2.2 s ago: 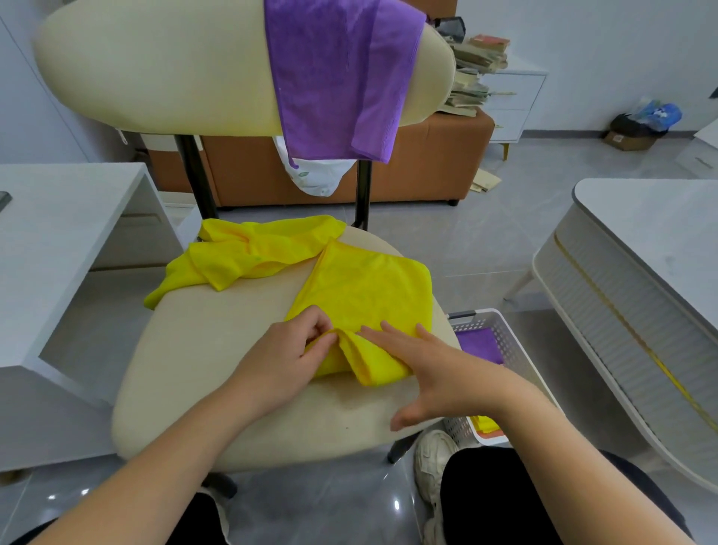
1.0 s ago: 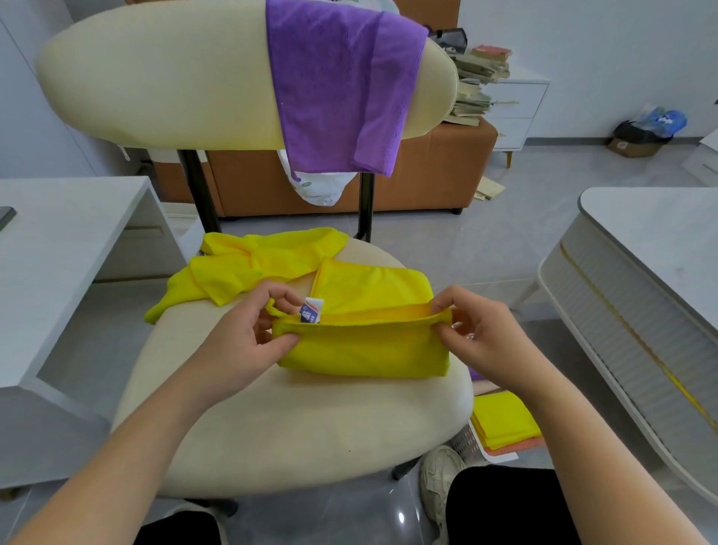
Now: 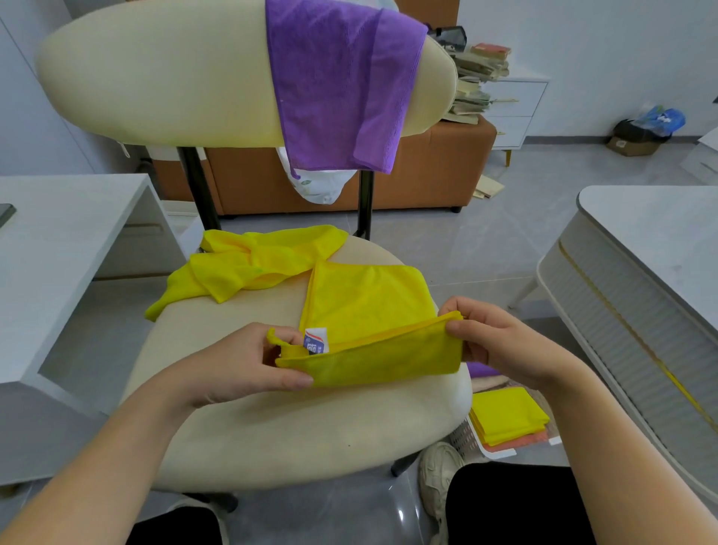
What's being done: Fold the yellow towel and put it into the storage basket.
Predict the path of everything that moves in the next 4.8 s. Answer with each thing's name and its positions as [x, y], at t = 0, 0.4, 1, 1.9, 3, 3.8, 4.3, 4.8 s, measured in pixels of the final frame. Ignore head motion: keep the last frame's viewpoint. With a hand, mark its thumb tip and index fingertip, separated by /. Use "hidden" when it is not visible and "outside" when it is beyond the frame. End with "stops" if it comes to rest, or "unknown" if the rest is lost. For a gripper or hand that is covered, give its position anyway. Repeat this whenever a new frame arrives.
yellow towel: [370, 328] [377, 388] [376, 388] [363, 356] [370, 346] [375, 329] stops
left hand: [317, 386]/[330, 355] [335, 339]/[331, 338] [323, 335]/[315, 307] [363, 363]/[354, 304] [322, 341]/[312, 346] [354, 353]/[352, 354] [323, 377]/[357, 321] [341, 312]/[337, 331]
right hand: [443, 327]/[439, 331] [434, 328]/[425, 335] [426, 328]/[430, 320] [376, 353]/[382, 302] [430, 342]/[389, 314] [395, 380]/[373, 344] [397, 360]/[378, 339] [414, 317]/[418, 335]

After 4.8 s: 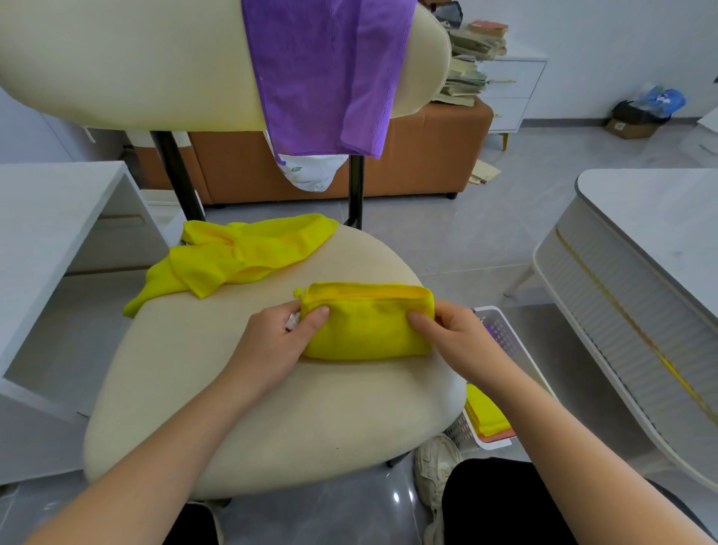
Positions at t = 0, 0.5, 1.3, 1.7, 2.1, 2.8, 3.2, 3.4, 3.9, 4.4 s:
yellow towel: [367, 323] [358, 319] [357, 317] [353, 320] [356, 310] [361, 291] [362, 297] [369, 298] [533, 272] [509, 362]
left hand: [327, 309]/[324, 328] [316, 293]/[300, 299] [341, 321]/[340, 306] [344, 351]/[339, 291] [342, 324]/[336, 296] [328, 297]/[326, 280] [312, 275]/[310, 295] [317, 273]/[316, 293] [447, 246]/[443, 271] [458, 304]/[445, 296]
right hand: [406, 311]/[410, 329] [401, 291]/[412, 308] [376, 319]/[365, 295] [366, 338]/[370, 292] [392, 345]/[369, 295] [402, 291]/[399, 287] [410, 263]/[411, 286] [412, 261]/[405, 286] [533, 271]/[528, 264] [519, 357]/[510, 366]

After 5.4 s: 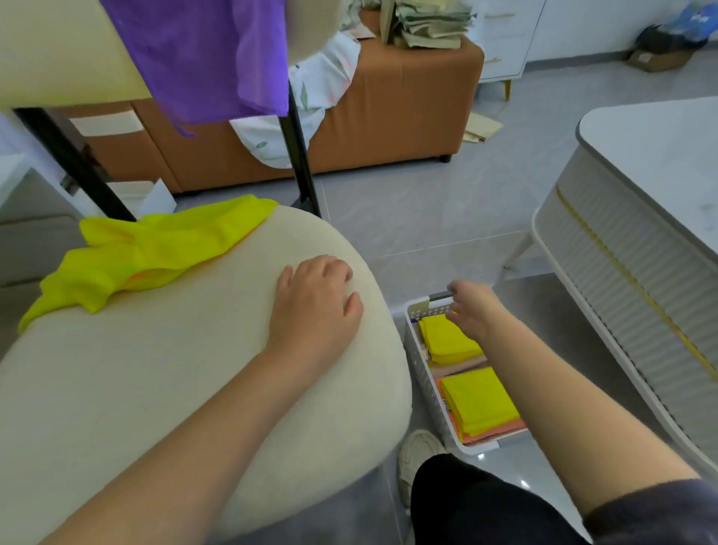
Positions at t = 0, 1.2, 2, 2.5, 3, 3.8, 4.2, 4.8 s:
yellow towel: [148, 253] [187, 280] [213, 288] [236, 279] [251, 332] [259, 343] [274, 333] [275, 326]
left hand: [350, 287]/[348, 275] [190, 344]/[205, 304] [178, 359]/[203, 345] [104, 360]/[95, 356] [59, 307]/[68, 321] [86, 291]/[94, 321] [110, 274]/[103, 302] [112, 276]/[134, 259]
right hand: [445, 291]/[442, 288] [292, 291]/[297, 287] [243, 355]/[220, 301] [321, 272]/[323, 304] [329, 275]/[331, 300] [352, 270]/[352, 297] [355, 268]/[356, 286] [359, 253]/[359, 263]

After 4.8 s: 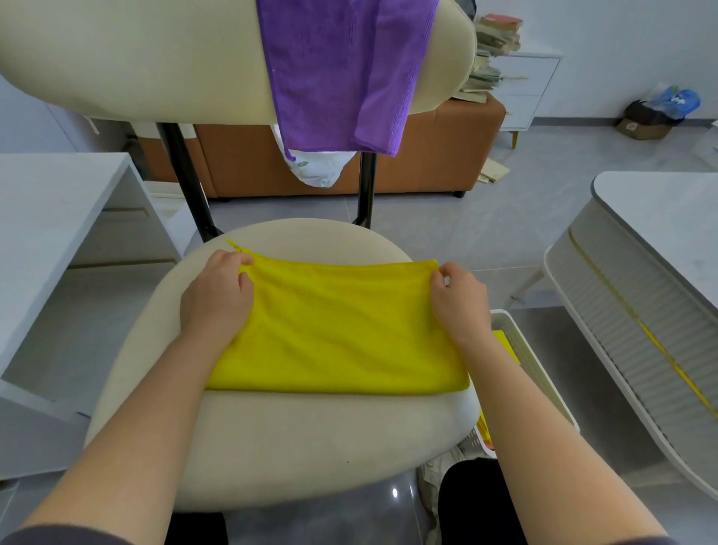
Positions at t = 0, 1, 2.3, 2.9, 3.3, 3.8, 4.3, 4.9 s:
yellow towel: [339, 327] [332, 321] [318, 305] [320, 306] [321, 307] [320, 306] [321, 307] [319, 317]
left hand: [238, 269]/[249, 257] [329, 298]/[306, 267] [363, 382]/[365, 310] [363, 387]/[375, 330] [361, 387]/[376, 331] [359, 374]/[371, 322] [358, 383]/[369, 326] [330, 426]/[320, 396]
right hand: [439, 271]/[433, 279] [371, 285]/[379, 250] [402, 286]/[416, 266] [418, 274]/[410, 260] [419, 275]/[421, 257] [421, 279]/[425, 250] [420, 281]/[429, 255] [381, 353]/[364, 308]

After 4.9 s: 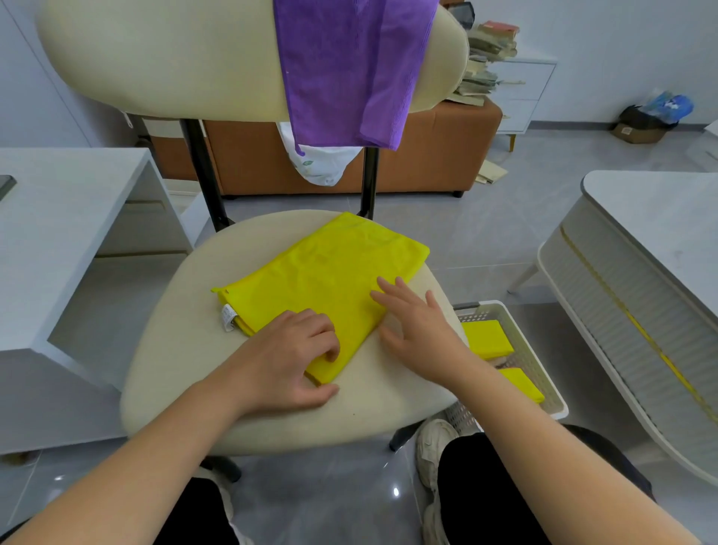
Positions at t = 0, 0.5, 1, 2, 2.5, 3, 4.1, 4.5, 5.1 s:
yellow towel: [328, 290] [331, 279] [350, 290] [351, 301] [351, 298] [357, 306] [360, 304] stops
left hand: [338, 384]/[328, 358] [318, 355]/[327, 319] [268, 333]/[281, 327] [289, 253]/[285, 255] [307, 260]/[307, 257] [362, 286]/[341, 273] [359, 285]/[358, 270] [363, 283]/[360, 271] [362, 285]/[356, 279]
right hand: [383, 323]/[368, 285] [352, 342]/[334, 335] [380, 345]/[356, 331] [404, 268]/[404, 284] [405, 261]/[406, 272] [362, 285]/[360, 275] [369, 272]/[373, 268] [376, 271]/[381, 263] [371, 270]/[367, 257]

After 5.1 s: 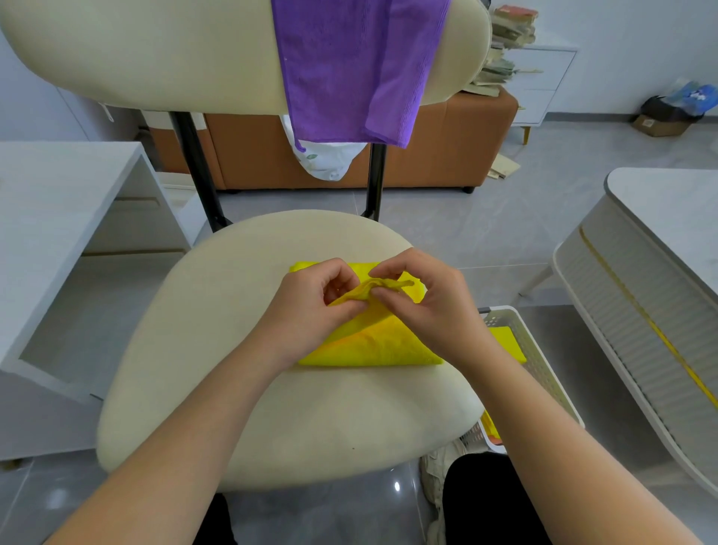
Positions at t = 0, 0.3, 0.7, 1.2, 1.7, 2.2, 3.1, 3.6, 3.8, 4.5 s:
yellow towel: [366, 320] [372, 315] [378, 305] [376, 282] [338, 278] [337, 316] [327, 279] [331, 308] stops
left hand: [365, 303]/[358, 297] [376, 307]/[365, 302] [306, 310]/[299, 308] [259, 258]/[234, 255] [200, 218]/[218, 215] [216, 275]/[220, 259] [216, 298]/[226, 299] [240, 276]/[248, 260] [310, 275]/[308, 238] [308, 257]/[304, 224]
right hand: [375, 286]/[371, 272] [400, 270]/[389, 266] [480, 242]/[473, 235] [515, 226]/[511, 216] [497, 216]/[490, 212] [466, 253]/[456, 241] [438, 297]/[431, 292] [446, 274]/[420, 259] [354, 280]/[358, 243] [356, 256]/[367, 226]

